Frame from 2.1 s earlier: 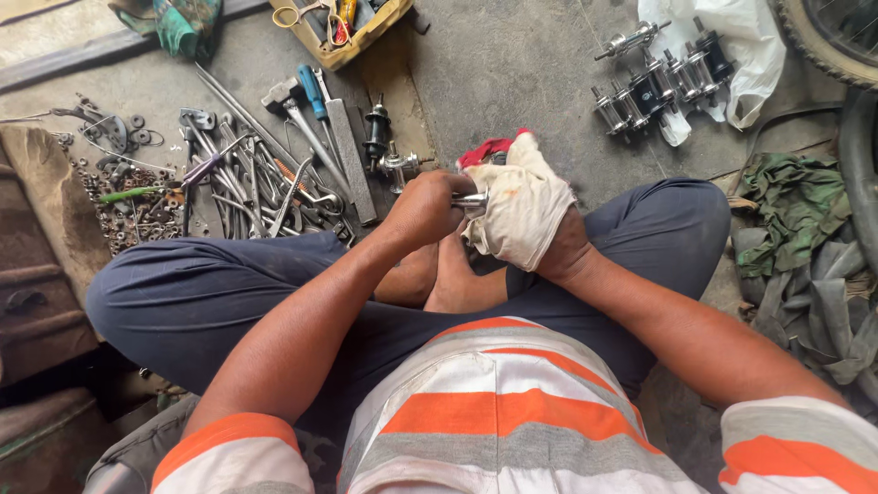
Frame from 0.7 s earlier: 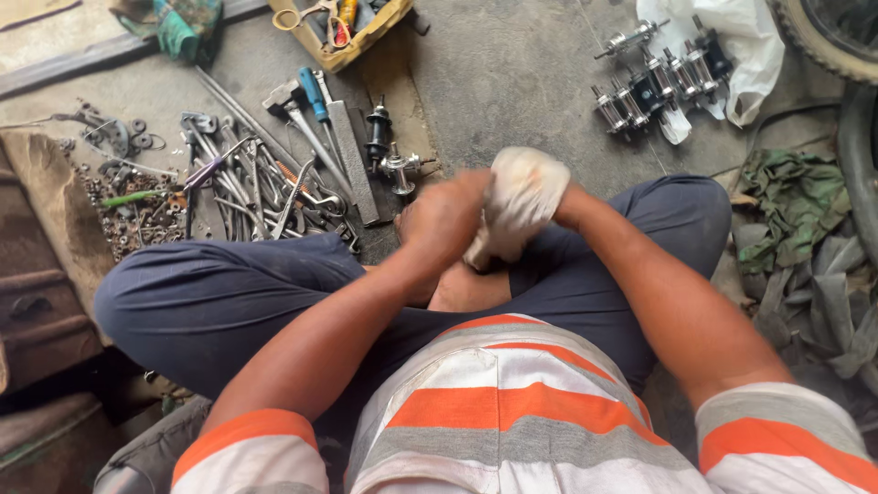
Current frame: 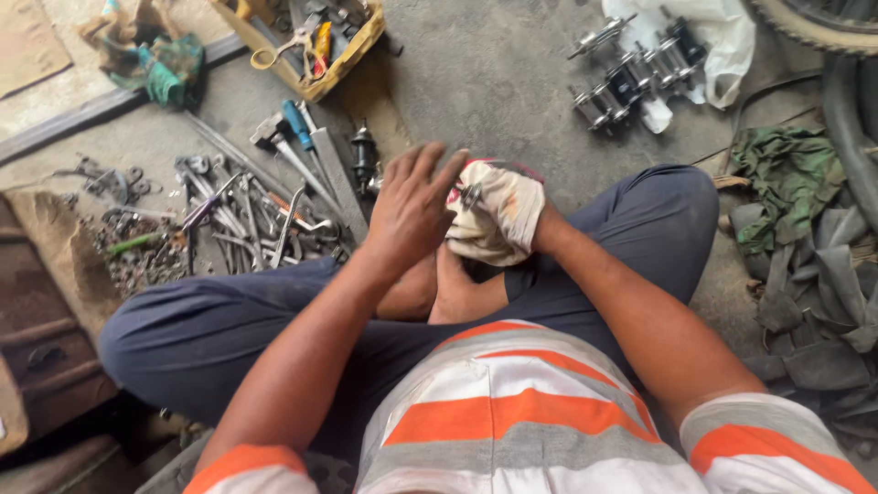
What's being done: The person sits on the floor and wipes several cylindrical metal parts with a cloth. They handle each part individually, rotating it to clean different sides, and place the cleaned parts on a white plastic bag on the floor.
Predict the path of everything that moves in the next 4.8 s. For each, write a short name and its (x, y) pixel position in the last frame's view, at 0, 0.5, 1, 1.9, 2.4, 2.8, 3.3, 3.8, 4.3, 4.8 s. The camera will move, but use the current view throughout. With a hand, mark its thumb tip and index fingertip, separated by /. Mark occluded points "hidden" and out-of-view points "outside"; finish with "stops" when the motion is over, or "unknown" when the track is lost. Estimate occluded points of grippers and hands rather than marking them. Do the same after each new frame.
silver bicycle wheel hub: (464, 196) hidden hidden hidden (464, 210) (487, 226) (467, 217) (461, 221) hidden hidden
cream cloth with red and grey patch: (495, 210) (470, 219) (502, 241) (461, 214) (489, 225) (508, 230) (486, 217) (483, 204) (479, 218) (496, 239)
left hand: (448, 216)/(462, 165) (451, 252)/(439, 236) (460, 226)/(462, 221) (452, 261)/(440, 234) (449, 223)/(455, 209) (463, 208)/(468, 203) (452, 220)/(460, 203) (464, 251)/(463, 221) (444, 250)/(445, 230) (468, 228)/(472, 217)
right hand: (475, 218)/(469, 192) (467, 251)/(459, 214) (492, 256)/(475, 249) (469, 246)/(461, 226) (478, 240)/(478, 211) (484, 247)/(468, 228) (475, 264)/(463, 234) (471, 230)/(468, 203) (473, 255)/(464, 222) (492, 253)/(476, 241)

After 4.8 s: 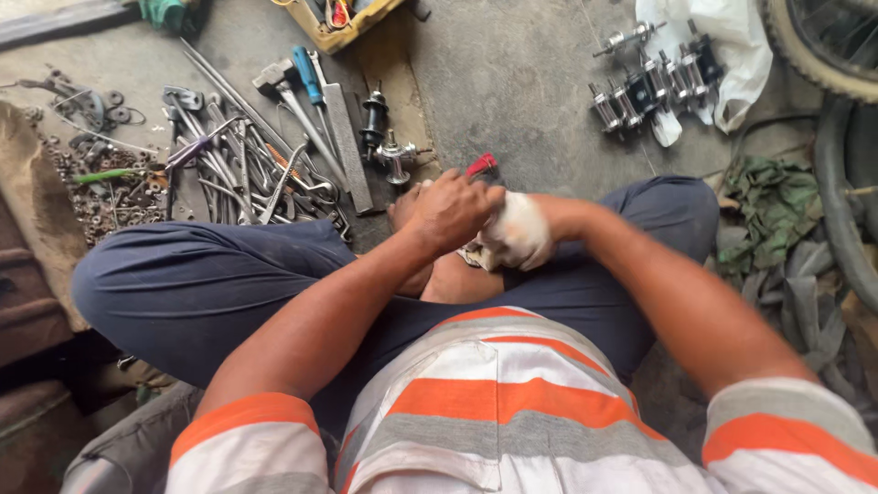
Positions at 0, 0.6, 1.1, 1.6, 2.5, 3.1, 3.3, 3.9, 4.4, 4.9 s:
silver bicycle wheel hub: hidden hidden hidden hidden hidden hidden hidden (460, 179) (442, 144) (467, 182)
cream cloth with red and grey patch: (512, 229) (508, 234) (479, 225) (475, 220) (489, 220) (497, 219) (505, 219) (592, 139) (552, 174) (516, 189)
left hand: (487, 214)/(492, 203) (482, 214)/(485, 209) (469, 229)/(458, 220) (480, 240)/(470, 218) (479, 196)/(477, 196) (483, 190)/(494, 162) (484, 181)/(510, 140) (449, 192)/(451, 172) (438, 150)/(434, 128) (465, 188)/(481, 156)
right hand: (506, 242)/(491, 228) (514, 265)/(493, 256) (495, 218)/(492, 198) (493, 207)/(490, 189) (492, 200)/(489, 192) (490, 186)/(484, 181) (509, 167)/(493, 175) (597, 133)/(571, 125) (604, 123)/(578, 115) (494, 205)/(484, 185)

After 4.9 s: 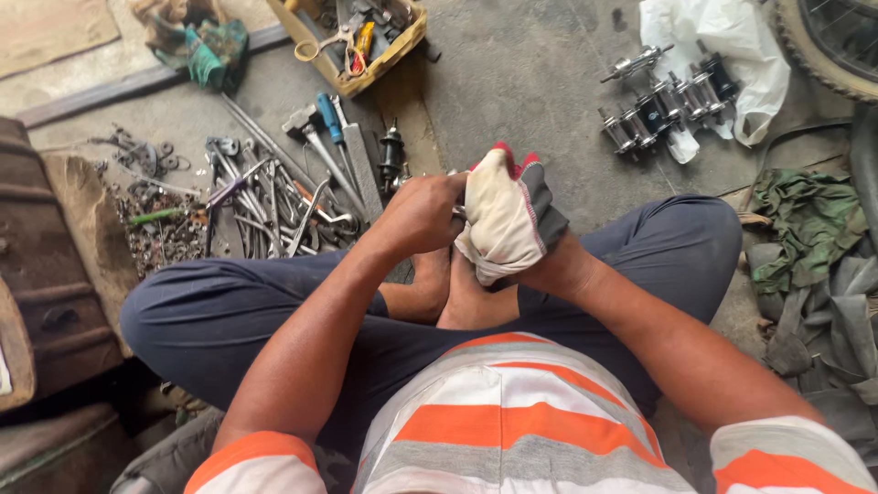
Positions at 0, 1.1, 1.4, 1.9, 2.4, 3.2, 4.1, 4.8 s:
silver bicycle wheel hub: (460, 211) (476, 205) hidden hidden hidden hidden (402, 166) (458, 188)
cream cloth with red and grey patch: (508, 215) (493, 235) (494, 200) (498, 229) (489, 248) (488, 236) (622, 151) (546, 186)
left hand: (458, 217)/(472, 186) (468, 201)/(474, 194) (453, 240)/(451, 231) (471, 240)/(476, 213) (473, 213)/(475, 207) (478, 263)/(478, 243) (420, 172)/(405, 164) (452, 197)/(451, 176)
right hand: (487, 231)/(477, 213) (521, 202)/(483, 197) (489, 275)/(482, 256) (508, 271)/(494, 259) (508, 244)/(493, 236) (502, 285)/(494, 268) (590, 163)/(582, 146) (507, 202)/(509, 169)

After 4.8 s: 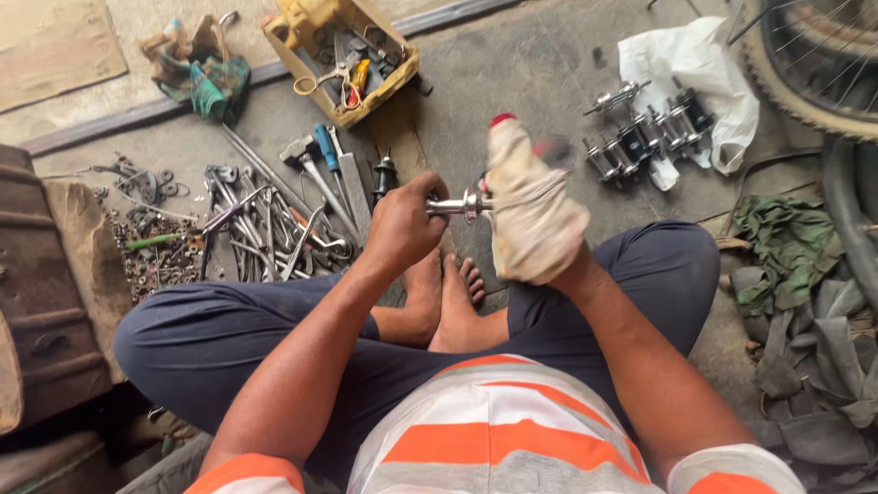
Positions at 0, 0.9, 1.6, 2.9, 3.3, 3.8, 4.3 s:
silver bicycle wheel hub: (449, 207) (467, 232) (484, 241) (460, 204) (463, 216) (469, 240) (493, 253)
cream cloth with red and grey patch: (532, 206) (501, 256) (509, 263) (522, 226) (556, 214) (515, 245) (520, 259)
left hand: (443, 216)/(442, 196) (449, 220)/(455, 213) (463, 229)/(467, 223) (454, 219)/(452, 203) (465, 237)/(457, 227) (463, 252)/(469, 234) (475, 242)/(479, 235)
right hand: (495, 221)/(497, 189) (487, 245)/(483, 225) (516, 224)/(499, 219) (521, 217)/(521, 199) (550, 219)/(565, 187) (502, 260)/(503, 231) (507, 236)/(496, 245)

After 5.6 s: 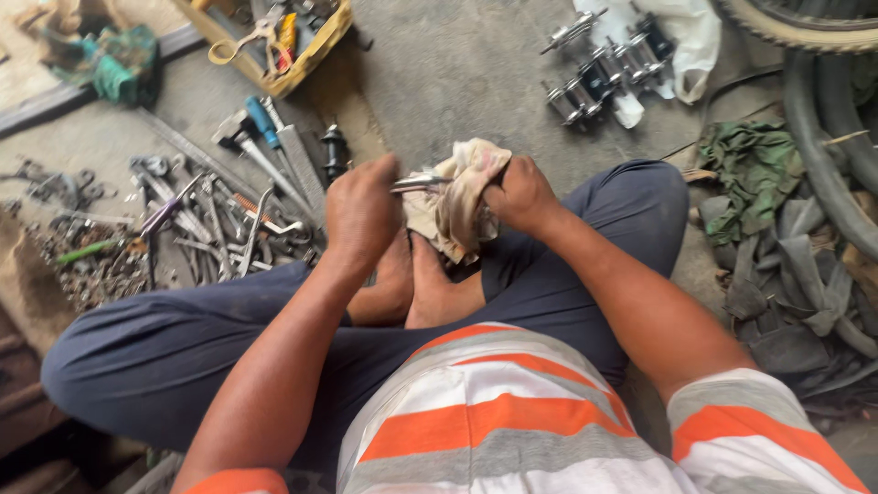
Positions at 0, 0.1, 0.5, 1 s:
silver bicycle wheel hub: (414, 184) (385, 179) (457, 176) (560, 129)
cream cloth with red and grey patch: (457, 199) (456, 198) (460, 221) (460, 221)
left hand: (392, 182)/(389, 176) (389, 192)/(374, 183) (461, 227)/(437, 192) (462, 270)/(460, 250)
right hand: (488, 184)/(485, 179) (495, 193)/(502, 190) (455, 183)/(447, 184) (554, 145)/(563, 129)

